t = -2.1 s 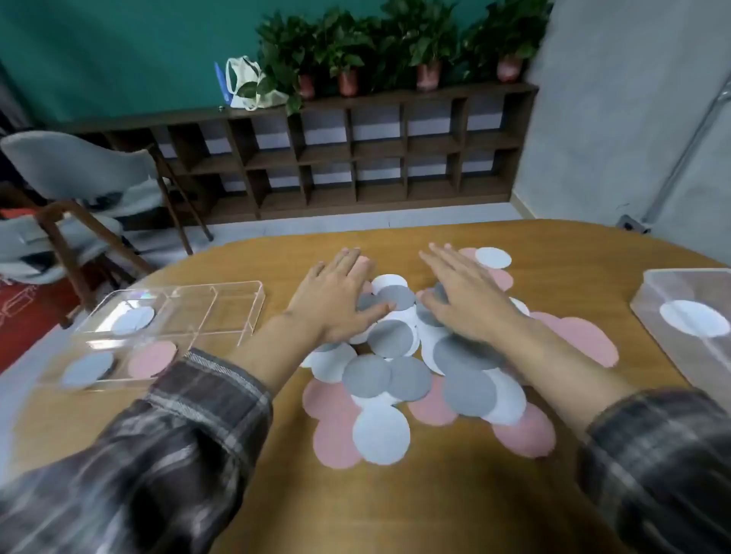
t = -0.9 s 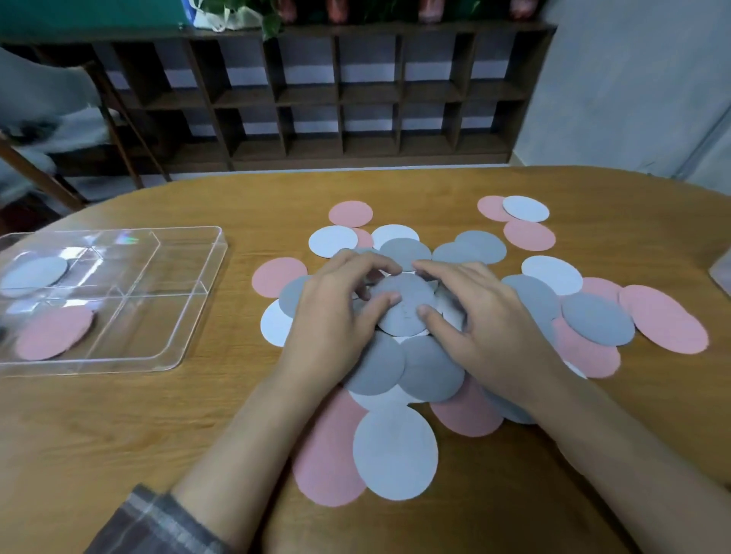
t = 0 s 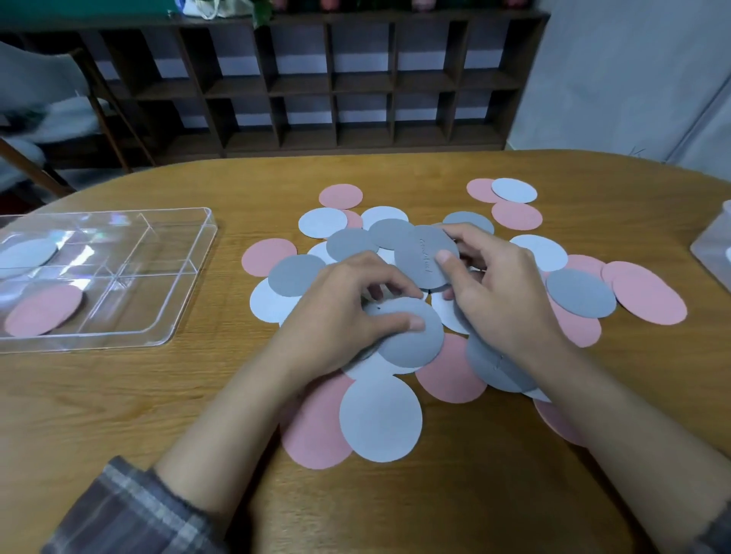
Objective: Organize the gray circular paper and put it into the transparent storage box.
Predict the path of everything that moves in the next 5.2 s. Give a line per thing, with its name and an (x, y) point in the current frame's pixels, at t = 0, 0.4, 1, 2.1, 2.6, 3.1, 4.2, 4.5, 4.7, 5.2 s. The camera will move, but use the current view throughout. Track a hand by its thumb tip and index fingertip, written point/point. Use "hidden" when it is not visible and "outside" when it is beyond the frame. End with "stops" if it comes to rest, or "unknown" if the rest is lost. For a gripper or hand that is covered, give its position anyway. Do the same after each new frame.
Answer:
stack of gray paper circles: (426, 257) (420, 266) (417, 266) (391, 283) (417, 271) (423, 272) (403, 271) (434, 251) (434, 253) (430, 256)
gray paper circle: (409, 331) (406, 267) hidden hidden hidden hidden hidden hidden hidden hidden
gray paper circle: (358, 334) (358, 334) (340, 334) (388, 286) hidden hidden hidden hidden hidden hidden
gray paper circle: (296, 274) (296, 274) (296, 274) hidden (310, 273) (330, 275) (403, 273) hidden hidden hidden
left hand: (423, 322)/(416, 296) (391, 261)/(368, 262) (374, 329)/(371, 302) (379, 262)/(359, 267) (344, 284)/(321, 257) (342, 255)/(343, 262) (385, 263)/(387, 251) (372, 278)/(363, 238) (369, 275)/(359, 240) (347, 259)/(349, 265)
right hand: (447, 249)/(431, 231) (444, 245)/(417, 239) (432, 263)/(420, 228) (403, 282)/(387, 255) (434, 261)/(413, 246) (439, 259)/(422, 247) (422, 269)/(405, 244) (456, 248)/(441, 226) (453, 252)/(438, 228) (450, 256)/(436, 229)

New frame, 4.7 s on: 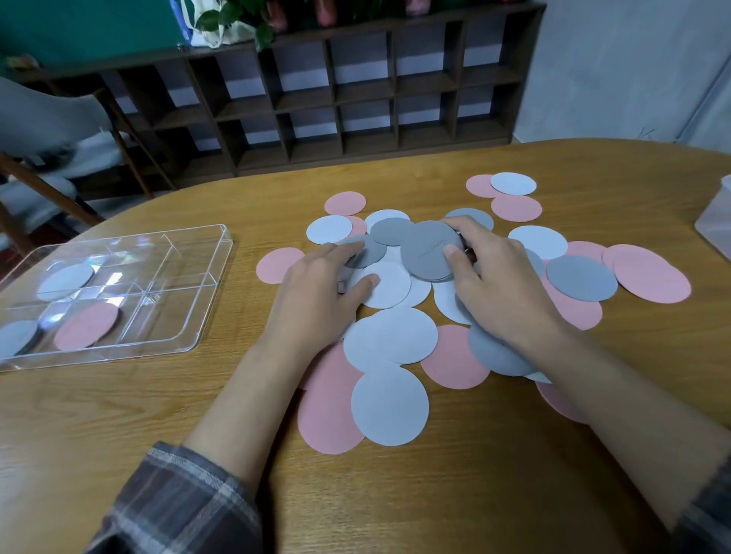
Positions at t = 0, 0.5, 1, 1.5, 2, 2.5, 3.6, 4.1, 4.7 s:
stack of gray paper circles: (432, 250) (429, 252) (430, 254) (413, 267) (462, 236) (456, 241) (436, 257) (524, 251) (548, 251)
gray paper circle: (363, 250) (356, 254) (381, 259) (410, 268) hidden hidden hidden hidden hidden
gray paper circle: (392, 231) (392, 231) (392, 231) (392, 231) (399, 229) (387, 248) (434, 258) hidden hidden
gray paper circle: (499, 351) (499, 351) (499, 351) (499, 351) (499, 351) (499, 351) (499, 351) (499, 351) (510, 316)
left hand: (373, 275)/(362, 243) (352, 262)/(354, 267) (355, 235)/(361, 246) (388, 257)/(381, 261) (392, 251)/(391, 225) (394, 252)/(382, 247) (424, 244)/(415, 252) (498, 303)/(490, 288) (515, 301)/(507, 288)
right hand: (450, 247)/(435, 226) (448, 252)/(433, 227) (450, 246)/(425, 227) (423, 256)/(408, 236) (480, 226)/(467, 208) (473, 232)/(462, 213) (450, 254)/(432, 236) (541, 245)/(523, 228) (570, 244)/(552, 206)

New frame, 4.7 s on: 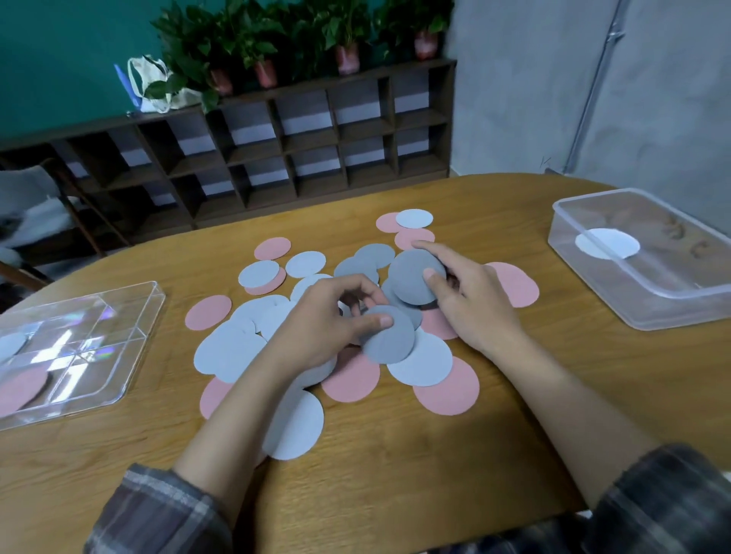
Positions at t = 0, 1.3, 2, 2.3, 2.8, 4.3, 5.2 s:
stack of gray paper circles: (417, 276) (420, 270) (417, 273) (411, 276) (398, 285) (395, 287) (426, 267)
gray paper circle: hidden (385, 317) (370, 317) (375, 302) (382, 290) hidden hidden
gray paper circle: hidden hidden (359, 334) (359, 334) (359, 334) (375, 294) hidden
left hand: (392, 320)/(384, 310) (411, 322)/(396, 287) (377, 293)/(380, 285) (380, 282)/(373, 269) (389, 285)/(372, 282) (377, 286)/(375, 278) (399, 306)/(383, 286)
right hand: (431, 269)/(415, 240) (429, 270)/(418, 247) (433, 265)/(412, 245) (425, 270)/(401, 252) (411, 278)/(395, 263) (396, 280)/(390, 249) (430, 260)/(430, 243)

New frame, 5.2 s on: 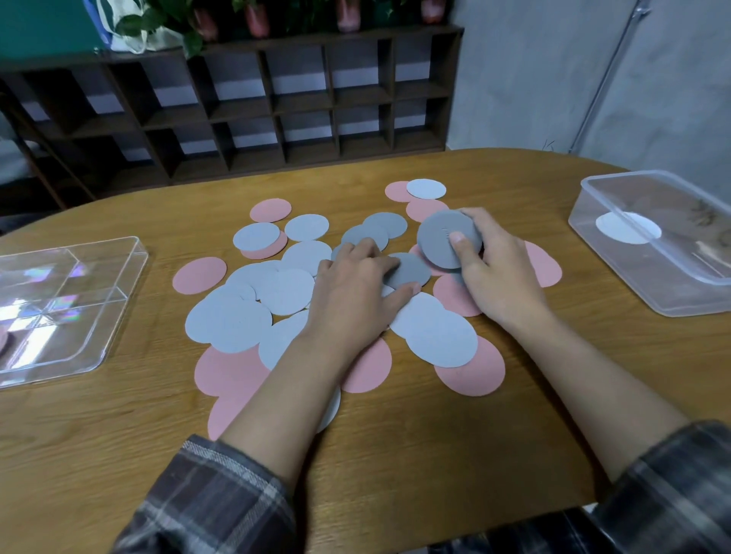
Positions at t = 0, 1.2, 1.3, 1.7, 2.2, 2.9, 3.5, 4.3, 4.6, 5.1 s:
stack of gray paper circles: (448, 239) (416, 258) (416, 259) (489, 216) (485, 219) (468, 220) (432, 243) (437, 240) (438, 240) (440, 234)
gray paper circle: hidden hidden hidden (478, 268) (448, 283) (435, 270) (423, 259) hidden hidden hidden
gray paper circle: hidden hidden hidden (350, 256) (350, 256) (350, 256) (350, 256) (358, 257) (371, 255) (400, 262)
left hand: (418, 278)/(399, 257) (400, 250)/(393, 247) (400, 249)/(394, 245) (457, 299)/(459, 270) (454, 298)/(441, 272) (441, 260)/(426, 278) (410, 247)/(402, 226) (374, 261)/(356, 256) (377, 249)/(362, 271) (386, 230)/(386, 248)
right hand: (455, 231)/(453, 213) (422, 260)/(416, 216) (426, 257)/(416, 217) (504, 215)/(500, 193) (498, 216)/(497, 195) (483, 223)/(473, 198) (451, 237)/(426, 213) (450, 241)/(439, 206) (450, 241)/(440, 206) (454, 235)/(441, 196)

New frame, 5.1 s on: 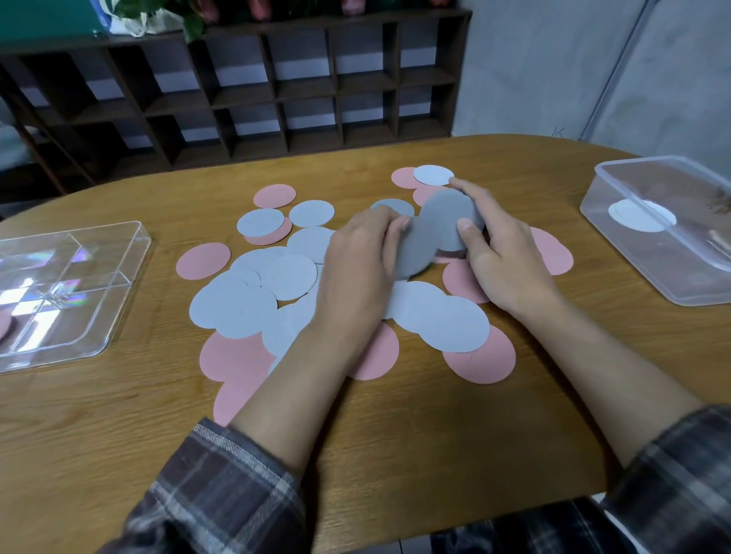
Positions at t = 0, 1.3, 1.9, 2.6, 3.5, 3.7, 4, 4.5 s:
stack of gray paper circles: (450, 220) (450, 222) (452, 222) (458, 219) (430, 236) (427, 239) (425, 239) (475, 215)
gray paper circle: (370, 223) (370, 223) (381, 235) (407, 207) (427, 240) (424, 241) hidden hidden
left hand: (395, 214)/(395, 234) (389, 247)/(369, 237) (392, 234)/(370, 244) (383, 209)/(374, 231) (412, 231)/(410, 231) (407, 234)/(387, 260) (405, 233)/(387, 257) (402, 242)/(403, 243)
right hand: (465, 221)/(452, 181) (457, 225)/(453, 193) (457, 226)/(456, 194) (461, 223)/(470, 176) (454, 224)/(431, 195) (433, 238)/(432, 194) (430, 240)/(430, 188) (482, 213)/(476, 183)

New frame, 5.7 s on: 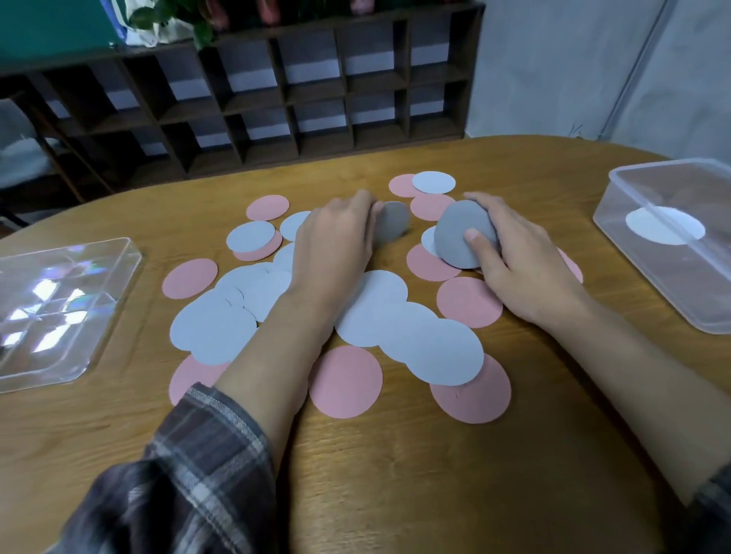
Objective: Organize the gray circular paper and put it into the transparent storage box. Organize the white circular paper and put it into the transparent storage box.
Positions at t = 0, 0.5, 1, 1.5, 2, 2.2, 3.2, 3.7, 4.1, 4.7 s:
stack of gray paper circles: (465, 234) (461, 232) (436, 241) (430, 252) (431, 254) (432, 254) (38, 342) outside outside outside
gray paper circle: (389, 222) (407, 249) (430, 259) (430, 259) hidden hidden hidden hidden hidden hidden
left hand: (377, 202)/(365, 213) (385, 243)/(387, 241) (418, 252)/(416, 221) (419, 249)/(390, 273) (420, 244)/(395, 243) (415, 256)/(392, 270) (2, 350)/outside outside outside outside
right hand: (468, 230)/(469, 192) (468, 231)/(457, 195) (462, 228)/(433, 203) (439, 258)/(438, 199) (441, 258)/(443, 202) (449, 254)/(438, 217) (63, 332)/(54, 297) outside outside outside

